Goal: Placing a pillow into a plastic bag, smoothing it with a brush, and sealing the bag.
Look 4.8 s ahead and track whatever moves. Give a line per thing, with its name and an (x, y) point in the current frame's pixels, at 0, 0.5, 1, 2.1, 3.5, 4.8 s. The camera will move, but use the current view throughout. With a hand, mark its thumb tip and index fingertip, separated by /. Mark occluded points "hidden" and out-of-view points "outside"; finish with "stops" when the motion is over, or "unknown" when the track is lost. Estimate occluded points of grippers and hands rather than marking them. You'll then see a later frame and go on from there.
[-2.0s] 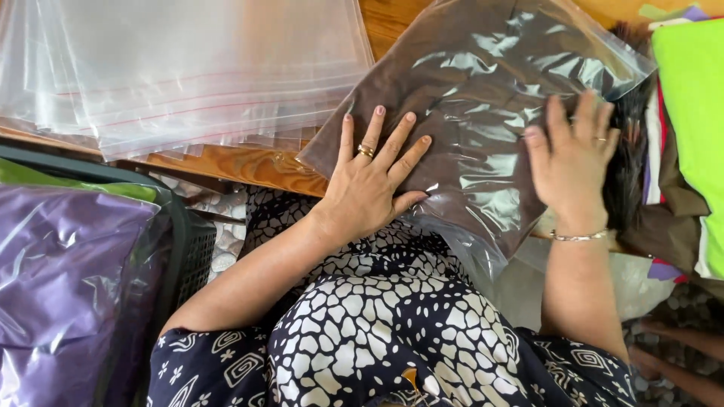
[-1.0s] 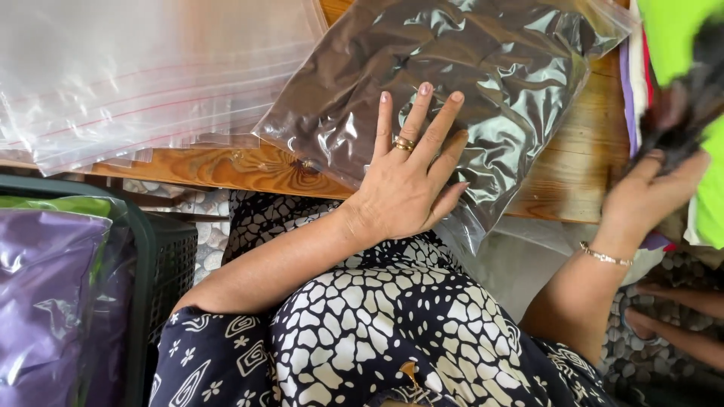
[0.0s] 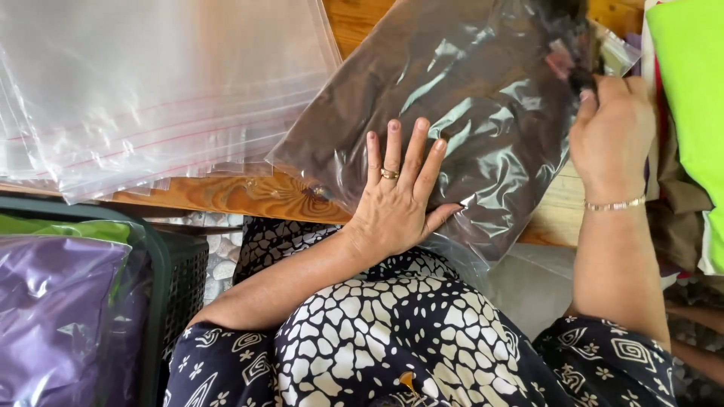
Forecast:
brown pillow in clear plastic bag: (447, 113) (452, 112) (450, 123) (495, 108) (487, 103) (492, 150)
black and red feather duster: (566, 34) (601, 37) (604, 51) (677, 207) (560, 82) (594, 127)
left hand: (463, 210)/(443, 142) (465, 212)/(448, 137) (426, 74)/(364, 25) (524, 216)/(552, 173) (481, 130)/(465, 99) (480, 174)/(463, 145)
right hand: (584, 99)/(588, 89) (624, 102)/(637, 105) (598, 114)/(594, 141) (708, 205)/(674, 184) (580, 152)/(577, 109) (614, 220)/(619, 222)

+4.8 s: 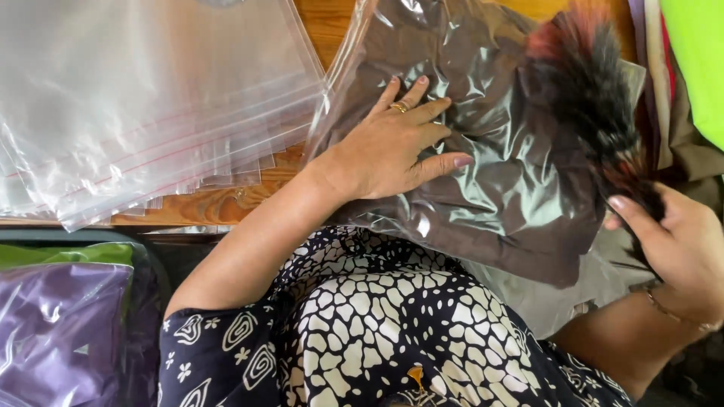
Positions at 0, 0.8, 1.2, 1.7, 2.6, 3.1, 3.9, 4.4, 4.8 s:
brown pillow in clear plastic bag: (475, 136) (469, 141) (467, 132) (471, 121) (460, 116) (466, 127) (460, 130) (459, 121) (453, 127)
black and red feather duster: (590, 96) (539, 26) (601, 73) (597, 50) (621, 52) (624, 73) (447, 92) (442, 168) (611, 78)
left hand: (463, 163)/(448, 133) (477, 192)/(463, 120) (478, 194)/(459, 123) (382, 104)/(389, 106) (454, 146)/(434, 78) (500, 204)/(459, 108) (449, 150)/(402, 71) (437, 155)/(382, 69) (438, 159)/(390, 72)
right hand: (619, 192)/(626, 193) (584, 103)/(585, 69) (627, 170)/(630, 143) (595, 134)/(625, 122) (646, 130)/(648, 105) (642, 164)/(646, 132) (542, 171)/(525, 142) (519, 230)/(511, 202) (614, 200)/(617, 172)

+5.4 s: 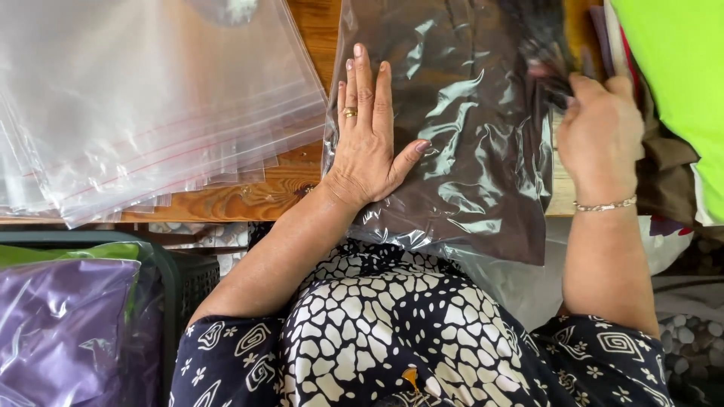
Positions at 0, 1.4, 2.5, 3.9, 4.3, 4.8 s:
brown pillow in clear plastic bag: (441, 115) (451, 116) (439, 91) (423, 82) (417, 82) (417, 84)
black and red feather duster: (541, 40) (564, 80) (535, 113) (451, 90) (431, 91) (493, 58)
left hand: (426, 142)/(382, 66) (433, 129)/(395, 84) (446, 155)/(415, 89) (401, 163)/(377, 107) (418, 169)/(394, 127) (425, 191)/(417, 125)
right hand: (573, 106)/(567, 78) (541, 145)/(550, 138) (562, 195)/(565, 168) (526, 167)/(521, 138) (516, 172)/(505, 144) (544, 129)/(537, 103)

